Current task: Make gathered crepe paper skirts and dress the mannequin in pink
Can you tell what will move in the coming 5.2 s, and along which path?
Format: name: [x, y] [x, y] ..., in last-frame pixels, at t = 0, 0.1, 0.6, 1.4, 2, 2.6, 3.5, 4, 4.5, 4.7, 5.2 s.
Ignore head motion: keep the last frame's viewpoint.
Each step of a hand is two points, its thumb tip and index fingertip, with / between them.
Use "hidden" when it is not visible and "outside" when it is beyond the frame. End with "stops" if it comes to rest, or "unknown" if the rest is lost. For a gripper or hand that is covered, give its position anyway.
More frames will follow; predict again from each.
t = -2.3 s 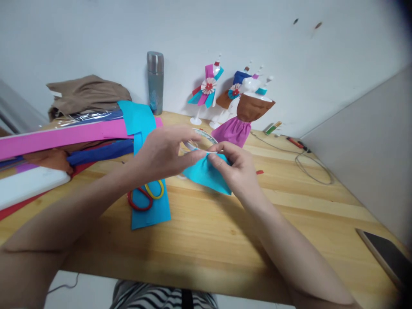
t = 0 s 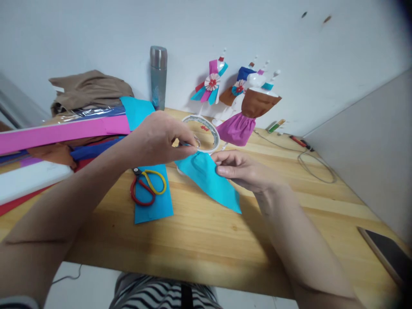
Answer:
gathered turquoise crepe paper: [210, 178] [209, 176] [212, 167] [212, 169] [215, 172] [214, 170] [215, 172] stops
roll of white double-sided tape: [200, 135] [199, 134] [198, 134] [203, 143] [202, 140] [204, 142] [202, 137] stops
left hand: [193, 146]/[192, 152] [193, 145]/[192, 151] [193, 145]/[192, 152] [200, 150]/[195, 157] [197, 150]/[194, 157] [197, 150]/[194, 158] [199, 148]/[198, 155] stops
right hand: [216, 171]/[209, 172] [213, 170]/[209, 169] [216, 156]/[220, 159] [216, 156]/[219, 163] [211, 161]/[216, 170] [213, 158]/[220, 164] [213, 157]/[218, 168] [213, 154]/[215, 161] [214, 153]/[220, 161] [214, 153]/[221, 160] [213, 156]/[214, 162]

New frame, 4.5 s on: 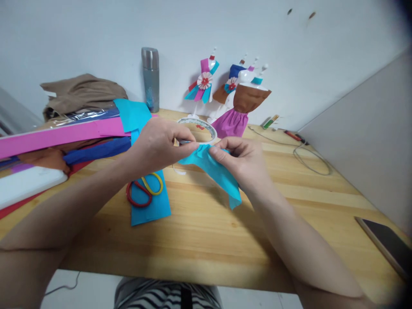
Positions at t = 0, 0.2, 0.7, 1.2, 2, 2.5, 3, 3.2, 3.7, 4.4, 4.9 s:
gathered turquoise crepe paper: [212, 167] [213, 167] [210, 169] [211, 166] [211, 166] [209, 160] stops

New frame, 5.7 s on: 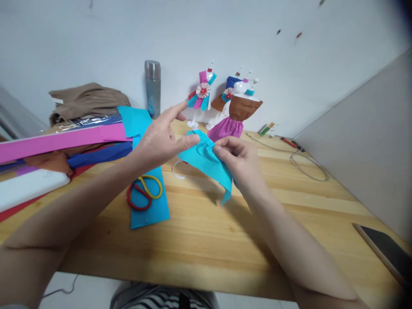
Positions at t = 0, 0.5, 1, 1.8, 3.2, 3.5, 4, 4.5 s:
gathered turquoise crepe paper: [206, 158] [206, 153] [207, 153] [196, 182] [197, 174] [197, 176] [195, 174] [196, 172]
left hand: [197, 136]/[190, 107] [207, 174]/[198, 178] [207, 165]/[195, 169] [193, 159]/[182, 169] [190, 160]/[175, 168] [190, 161]/[175, 169] [188, 159]/[174, 167] [187, 157]/[173, 165]
right hand: [211, 147]/[213, 152] [217, 144]/[219, 149] [215, 145]/[218, 149] [199, 166]/[197, 169] [200, 166]/[203, 172] [198, 167]/[201, 175] [196, 166]/[201, 174] [200, 162]/[204, 170]

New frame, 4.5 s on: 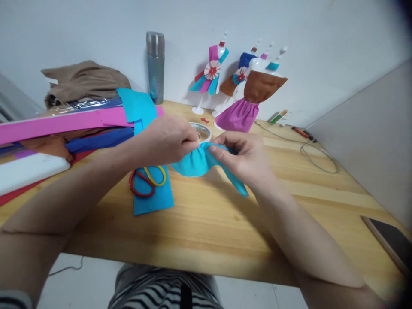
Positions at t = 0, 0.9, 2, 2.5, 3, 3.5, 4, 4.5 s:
gathered turquoise crepe paper: [203, 158] [201, 159] [205, 162] [208, 164] [202, 155] [205, 161] [205, 173] [209, 164]
roll of white double-sided tape: [199, 133] [200, 132] [202, 136] [203, 138] [205, 136] [208, 132] [209, 131] [205, 129]
left hand: [193, 142]/[178, 151] [198, 142]/[181, 153] [197, 147]/[189, 153] [196, 146]/[188, 153] unknown
right hand: [208, 148]/[213, 156] [206, 150]/[214, 157] [205, 152]/[220, 161] [210, 154]/[217, 161] [206, 159]/[197, 148] [210, 162]/[203, 163] [215, 155]/[213, 161] [209, 149]/[222, 157]

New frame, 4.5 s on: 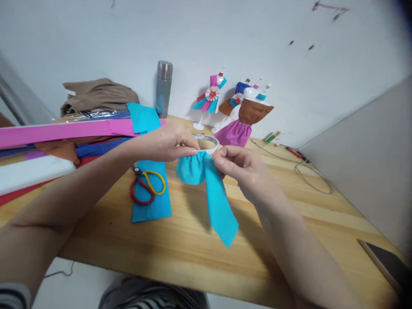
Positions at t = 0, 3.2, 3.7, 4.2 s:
gathered turquoise crepe paper: [207, 174] [199, 179] [202, 175] [202, 172]
roll of white double-sided tape: [205, 143] [205, 159] [202, 153] hidden
left hand: [196, 153]/[197, 158] [203, 159]/[184, 167] [196, 158]/[191, 163] unknown
right hand: [208, 160]/[219, 168] [194, 169]/[206, 167] [203, 168]/[204, 160] [202, 167]/[199, 154]

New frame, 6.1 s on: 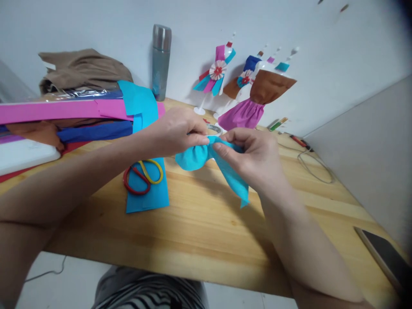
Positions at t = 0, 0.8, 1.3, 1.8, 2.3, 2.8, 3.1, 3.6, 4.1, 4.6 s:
gathered turquoise crepe paper: [209, 153] [212, 153] [212, 153] [210, 153] [211, 152] [213, 154] [212, 155] [213, 156] [207, 169] [206, 169]
right hand: [212, 144]/[217, 152] [213, 143]/[218, 150] [214, 145]/[214, 151] [211, 147]/[218, 155] [212, 148]/[218, 155] [214, 149]/[219, 157] [213, 147]/[221, 155] [212, 146]/[228, 151] [202, 156]/[212, 154] [204, 159]/[213, 159]

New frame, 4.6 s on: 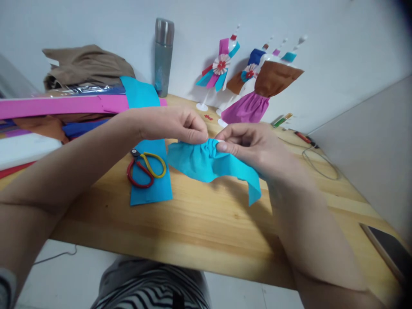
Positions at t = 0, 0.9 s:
left hand: [206, 140]/[191, 153] [202, 147]/[190, 152]

